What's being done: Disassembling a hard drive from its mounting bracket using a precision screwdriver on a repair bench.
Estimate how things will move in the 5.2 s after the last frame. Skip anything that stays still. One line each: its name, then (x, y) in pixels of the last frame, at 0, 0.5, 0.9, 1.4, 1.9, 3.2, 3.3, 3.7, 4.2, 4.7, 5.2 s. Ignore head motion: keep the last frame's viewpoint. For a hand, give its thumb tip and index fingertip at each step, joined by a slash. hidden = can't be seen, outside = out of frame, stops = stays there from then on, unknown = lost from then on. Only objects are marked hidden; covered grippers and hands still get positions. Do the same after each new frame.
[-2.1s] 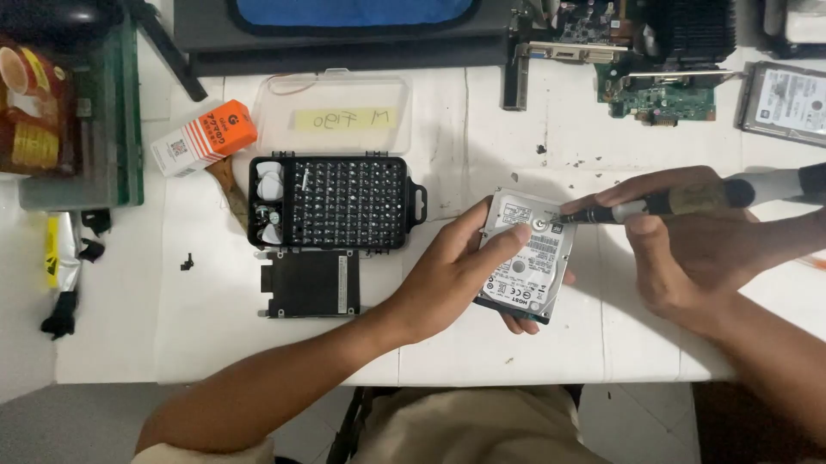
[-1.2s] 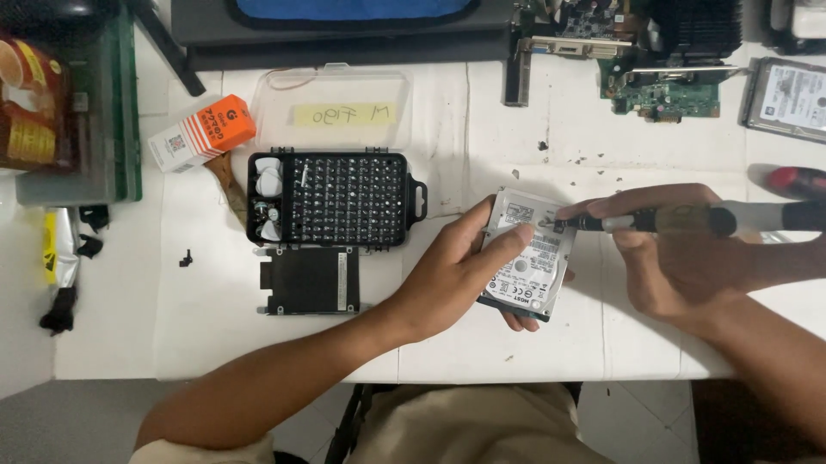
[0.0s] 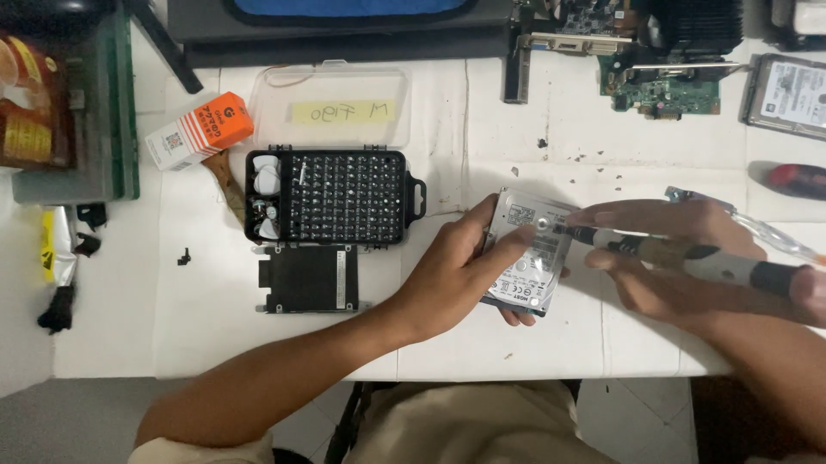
black and white precision screwdriver: (674, 255) (679, 238) (673, 226) (696, 232) (693, 228) (635, 248) (641, 234) (639, 230) (632, 234) (647, 226) (662, 223)
left hand: (531, 234)/(535, 237) (531, 230)/(540, 224) (526, 229)/(533, 226) (526, 230)/(533, 229) (527, 229)/(534, 228) (530, 233)/(533, 232) (530, 230)/(535, 223) (532, 233)/(537, 225) (532, 231)/(535, 224) (534, 229)/(536, 226) (532, 234)/(541, 216)
right hand: (591, 267)/(566, 232) (641, 263)/(590, 204) (632, 231)/(593, 212) (627, 241)/(610, 229) (629, 237)/(605, 232) (606, 249)/(673, 258) (716, 234)/(582, 236) (699, 243)/(593, 225) (610, 247)/(606, 209) (626, 257)/(626, 223) (577, 234)/(751, 211)

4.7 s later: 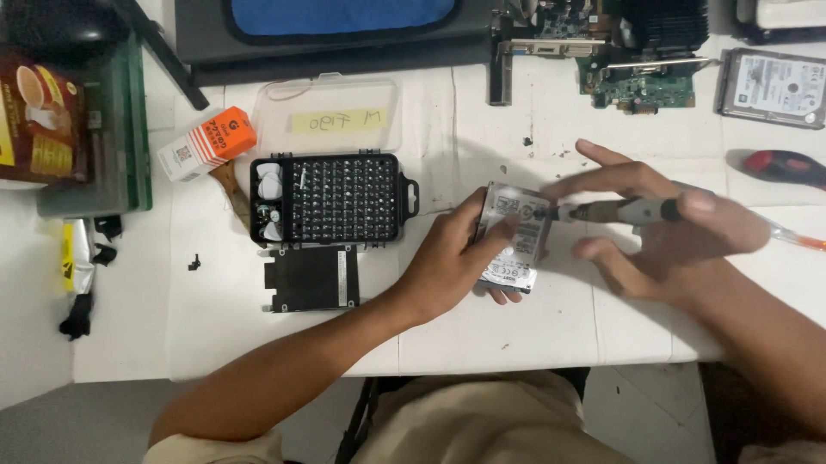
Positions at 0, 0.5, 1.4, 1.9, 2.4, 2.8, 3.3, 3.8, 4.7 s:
black and white precision screwdriver: (617, 211) (630, 208) (606, 228) (604, 224) (608, 244) (605, 240) stops
left hand: (519, 222)/(522, 220) (517, 227)/(527, 210) (515, 219)/(512, 224) (513, 220)/(516, 217) (516, 225)/(517, 220) (515, 224)/(510, 229) (514, 223)/(506, 228) (510, 219)/(509, 220) (514, 226)/(503, 231)
right hand: (603, 243)/(595, 209) (558, 225)/(699, 190) (589, 243)/(585, 211) (585, 243)/(551, 205) (663, 261)/(557, 222) (669, 246)/(563, 220) (634, 255)/(586, 231) (602, 252)/(596, 218) (611, 247)/(554, 232)

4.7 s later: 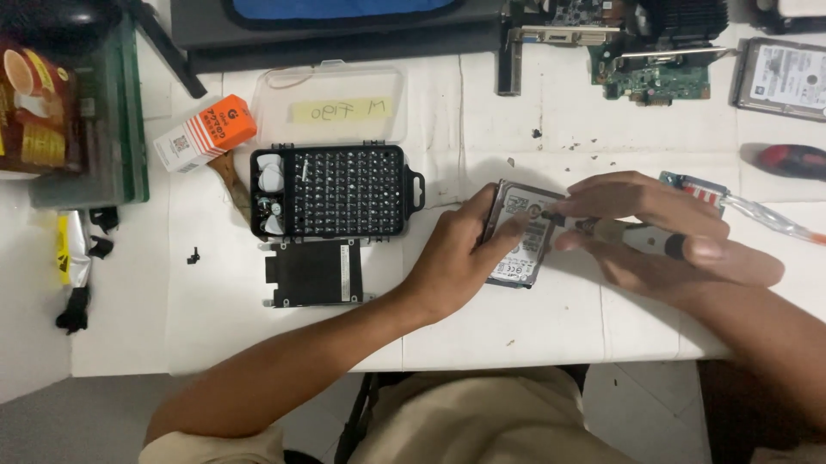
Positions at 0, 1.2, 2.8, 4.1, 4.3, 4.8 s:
2.5-inch hard drive with teal circuit board: (519, 233) (523, 217) (498, 262) (517, 232) stops
black and white precision screwdriver: (619, 233) (769, 70) (714, 99) (629, 107) stops
left hand: (525, 222)/(512, 227) (541, 223)/(537, 191) (469, 173)/(577, 236) (539, 210)/(557, 214) (539, 209)/(558, 214) (541, 217)/(554, 217)
right hand: (627, 245)/(566, 229) (765, 69)/(726, 78) (717, 166)/(718, 109) (606, 142)/(623, 130) (625, 135)/(628, 136) (612, 139)/(625, 135)

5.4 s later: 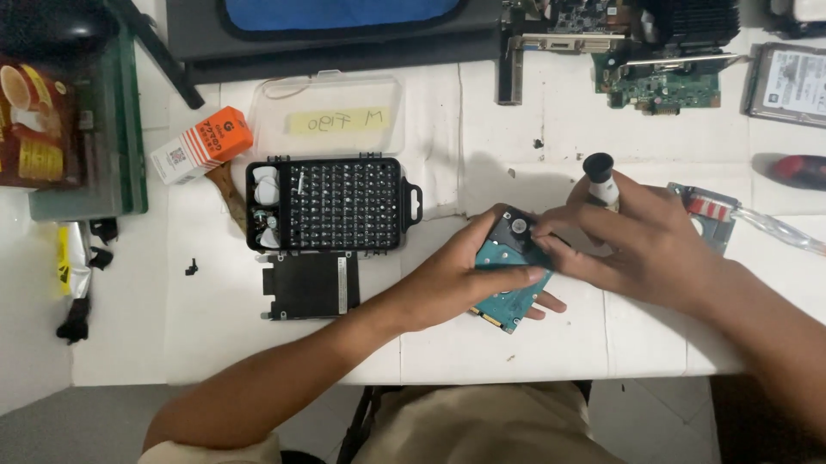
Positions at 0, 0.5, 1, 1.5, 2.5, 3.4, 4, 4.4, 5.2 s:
black and white precision screwdriver: (600, 193) (595, 216) (595, 230) (595, 239) (594, 247) (588, 246) (597, 239) (691, 207) (629, 207)
left hand: (539, 270)/(542, 242) (539, 273)/(549, 237) (533, 270)/(544, 230) (531, 266)/(539, 231) (525, 264)/(537, 218) (525, 266)/(533, 227) (525, 265)/(535, 226) (530, 263)/(538, 240) (534, 268)/(549, 242)
right hand: (545, 252)/(543, 227) (542, 248)/(536, 231) (548, 246)/(531, 230) (540, 242)/(530, 232) (541, 249)/(528, 236) (544, 241)/(521, 235) (549, 245)/(527, 232) (632, 220)/(624, 202) (567, 219)/(678, 171)

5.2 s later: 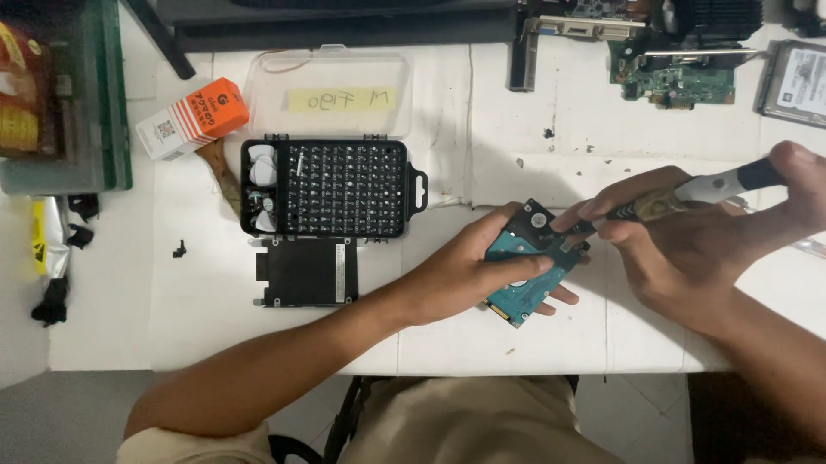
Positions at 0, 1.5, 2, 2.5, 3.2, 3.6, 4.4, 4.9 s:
black and white precision screwdriver: (671, 200) (635, 257) (633, 260) (630, 246) (626, 244) (674, 192) (609, 253) (629, 244)
right hand: (594, 211)/(744, 161) (578, 270)/(694, 249) (624, 270)/(624, 259) (681, 245)/(594, 240) (601, 272)/(566, 220) (594, 208)/(777, 146) (584, 266)/(567, 225) (628, 256)/(590, 236)

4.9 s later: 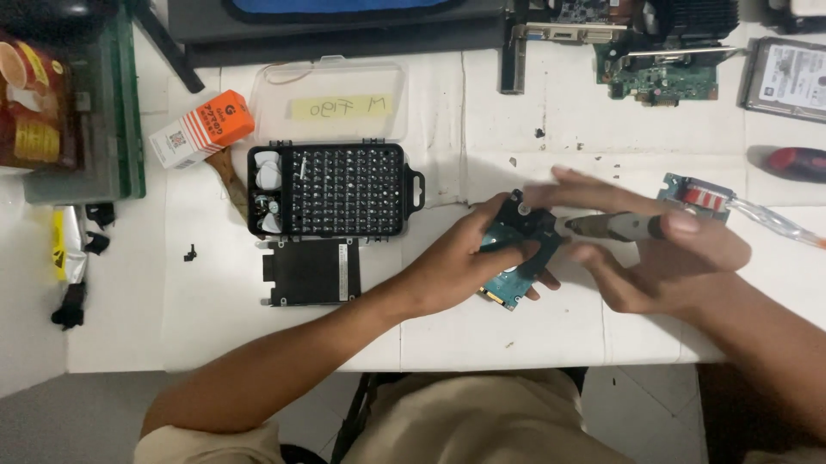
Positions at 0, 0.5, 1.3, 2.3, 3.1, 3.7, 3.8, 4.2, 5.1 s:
2.5-inch hard drive with teal circuit board: (514, 250) (516, 249) (512, 246) (518, 248) (523, 232) (514, 233) (514, 233) (518, 234) (526, 230)
black and white precision screwdriver: (609, 227) (603, 241) (601, 230) (615, 232) (642, 244) (612, 258) (611, 259) (628, 264) (686, 210)
left hand: (538, 245)/(547, 224) (538, 243)/(546, 226) (535, 241)/(544, 219) (535, 227)/(541, 227) (533, 230)/(533, 223) (529, 231)/(520, 221) stops
right hand: (609, 239)/(573, 220) (572, 246)/(623, 234) (563, 252)/(583, 209) (562, 251)/(702, 233) (592, 229)/(722, 255) (644, 284)/(558, 231) (636, 287)/(561, 234) (644, 295)/(610, 242) (624, 208)/(634, 201)

